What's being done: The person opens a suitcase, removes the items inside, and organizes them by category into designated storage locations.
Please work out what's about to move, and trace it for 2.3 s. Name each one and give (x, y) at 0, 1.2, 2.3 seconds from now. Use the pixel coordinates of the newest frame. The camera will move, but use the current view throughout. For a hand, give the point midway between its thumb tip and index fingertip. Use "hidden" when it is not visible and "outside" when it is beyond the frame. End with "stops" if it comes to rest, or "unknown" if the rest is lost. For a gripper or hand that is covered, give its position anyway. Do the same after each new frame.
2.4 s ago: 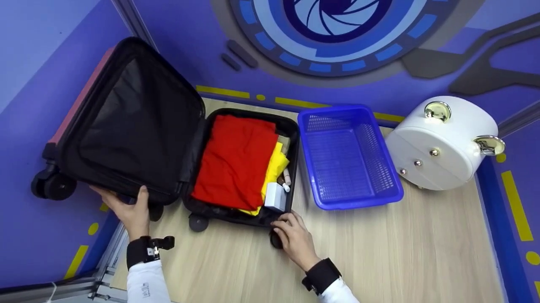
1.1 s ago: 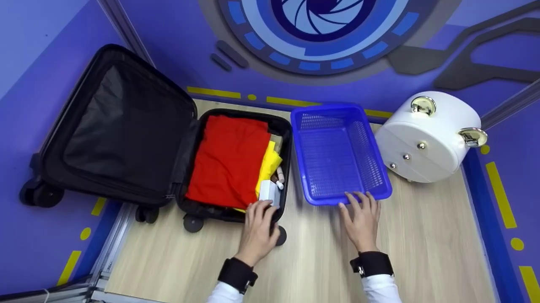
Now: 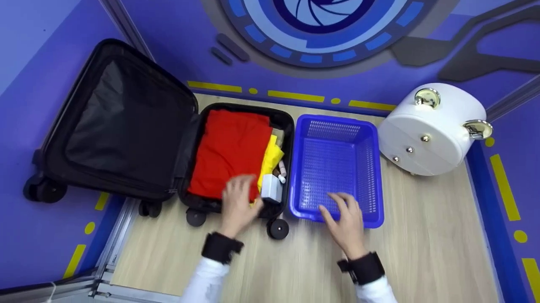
folded red garment: (230, 154) (232, 150) (240, 141)
left hand: (260, 190) (221, 156) (223, 133)
right hand: (325, 205) (259, 160) (261, 149)

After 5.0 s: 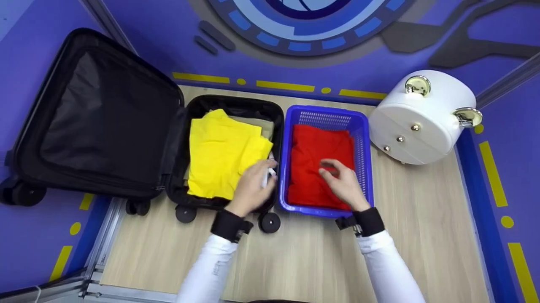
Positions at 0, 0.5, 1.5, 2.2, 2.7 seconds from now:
left hand: (279, 173) (202, 150) (200, 156) (209, 152) (202, 142)
right hand: (322, 169) (272, 151) (262, 155) (248, 162) (247, 153)

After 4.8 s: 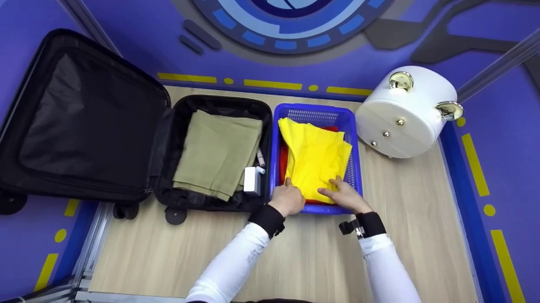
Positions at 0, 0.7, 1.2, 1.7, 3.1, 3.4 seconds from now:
folded khaki garment: (219, 153) (219, 153) (223, 152) (222, 153) (208, 133) (224, 124)
left hand: (302, 198) (289, 175) (210, 148) (194, 153) (182, 134) (199, 129)
right hand: (327, 187) (322, 172) (279, 150) (252, 152) (240, 141) (257, 136)

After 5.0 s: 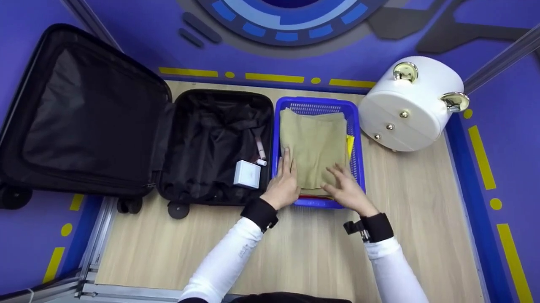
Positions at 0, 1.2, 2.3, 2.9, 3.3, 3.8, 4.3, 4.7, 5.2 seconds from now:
blue plastic basket: (318, 152) (318, 152) (318, 151) (317, 129) (316, 120) stops
folded khaki garment: (314, 149) (311, 121) stops
left hand: (298, 176) (291, 193) (270, 197) stops
right hand: (329, 177) (319, 194) (302, 202) (302, 177) (303, 166) (305, 165) (374, 106) (441, 90) (447, 98)

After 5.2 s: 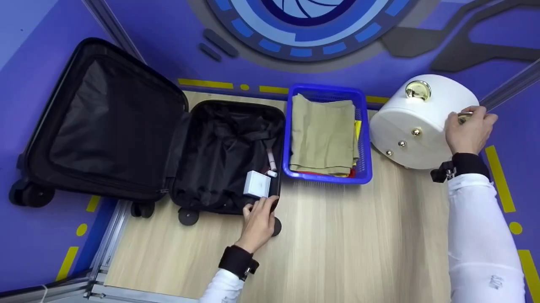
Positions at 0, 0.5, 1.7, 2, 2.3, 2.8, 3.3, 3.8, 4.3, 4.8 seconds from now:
white round drawer organizer with gold ears: (424, 122) (432, 148) (432, 203) (433, 203) (432, 204) (434, 204) (434, 204) (432, 204) stops
left hand: (279, 208) (279, 208) (281, 208) (297, 204) (334, 203) (397, 209) (410, 213) (392, 219) (365, 225) (358, 223)
right hand: (462, 117) (471, 150) (445, 196) (442, 193) stops

